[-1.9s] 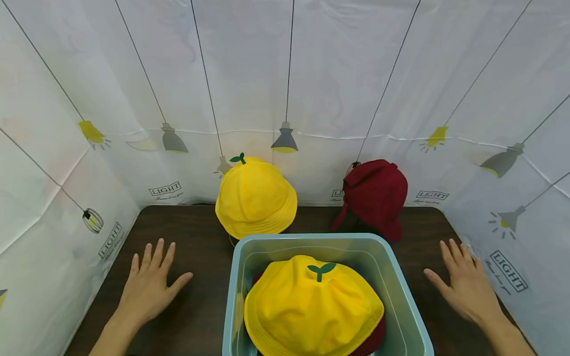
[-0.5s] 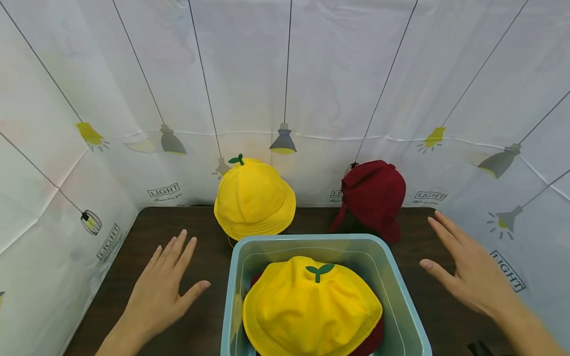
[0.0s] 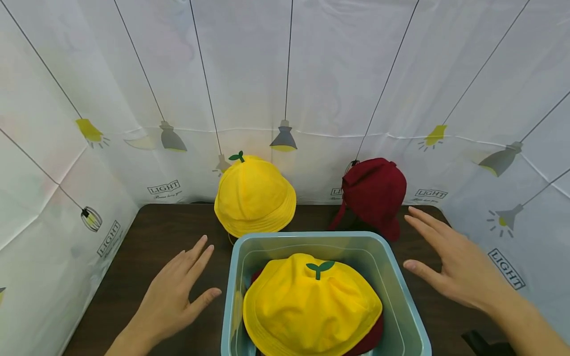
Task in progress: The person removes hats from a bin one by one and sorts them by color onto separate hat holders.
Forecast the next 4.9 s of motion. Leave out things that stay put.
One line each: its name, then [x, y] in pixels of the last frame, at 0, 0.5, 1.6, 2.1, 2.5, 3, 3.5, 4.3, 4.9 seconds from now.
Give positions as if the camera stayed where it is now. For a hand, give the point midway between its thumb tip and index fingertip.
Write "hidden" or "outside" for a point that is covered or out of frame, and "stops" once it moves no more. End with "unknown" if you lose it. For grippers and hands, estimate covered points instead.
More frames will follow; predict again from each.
left hand: [227, 265] [235, 274] [241, 280] stops
right hand: [407, 238] [391, 245] [340, 268] [327, 277] [322, 287] [323, 287] [326, 289] [335, 274] [347, 260]

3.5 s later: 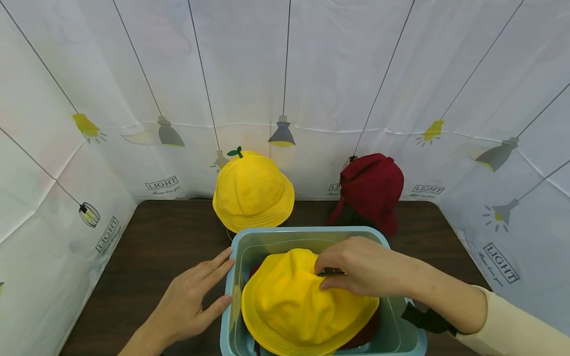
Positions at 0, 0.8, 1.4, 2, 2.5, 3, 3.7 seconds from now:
yellow bucket hat with green sprout: [309, 301] [311, 297] [314, 288] [315, 276] [318, 265] [316, 235] [299, 181]
right hand: [324, 283] [333, 268] [345, 254] [354, 232] [364, 219] [355, 184] [343, 125]

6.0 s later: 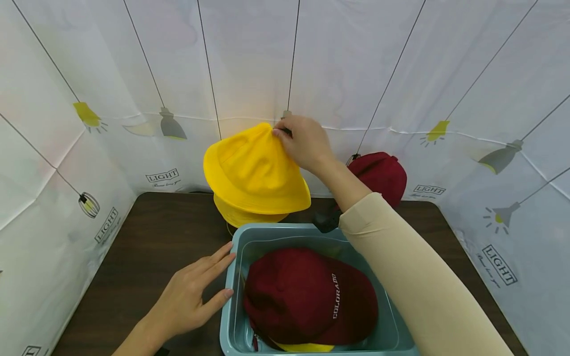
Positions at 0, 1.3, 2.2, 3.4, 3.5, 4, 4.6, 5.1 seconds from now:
right hand: [281, 134] [271, 142] [283, 136] [308, 197] [308, 204] [304, 242] [299, 276] [296, 288]

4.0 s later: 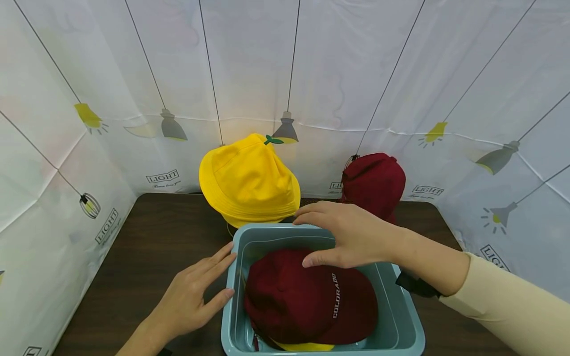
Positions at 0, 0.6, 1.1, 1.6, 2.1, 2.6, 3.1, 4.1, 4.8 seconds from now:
maroon baseball cap with white lettering: [308, 298] [308, 298] [308, 298] [308, 298] [309, 298] [309, 299] [310, 297] [311, 288] [311, 279]
right hand: [305, 241] [299, 275] [296, 287] [298, 296] [301, 295] [305, 294] [311, 288] [322, 269] [332, 254]

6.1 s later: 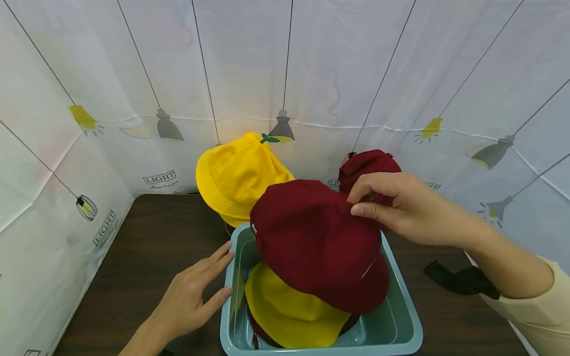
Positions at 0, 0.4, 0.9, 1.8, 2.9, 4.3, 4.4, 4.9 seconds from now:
maroon baseball cap with white lettering: [320, 243] [332, 222] [350, 191] [383, 158] [384, 172] [373, 186] stops
right hand: [359, 214] [375, 190] [397, 154] [424, 118] [413, 137] [396, 155] stops

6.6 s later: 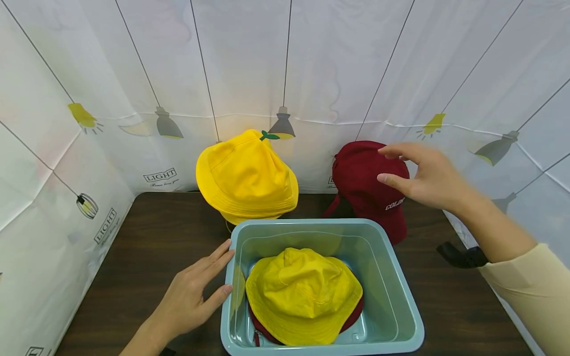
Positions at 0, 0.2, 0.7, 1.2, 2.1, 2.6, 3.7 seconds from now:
right hand: [385, 168] [377, 176] [361, 203] [343, 228] [323, 253] [320, 264] [328, 268]

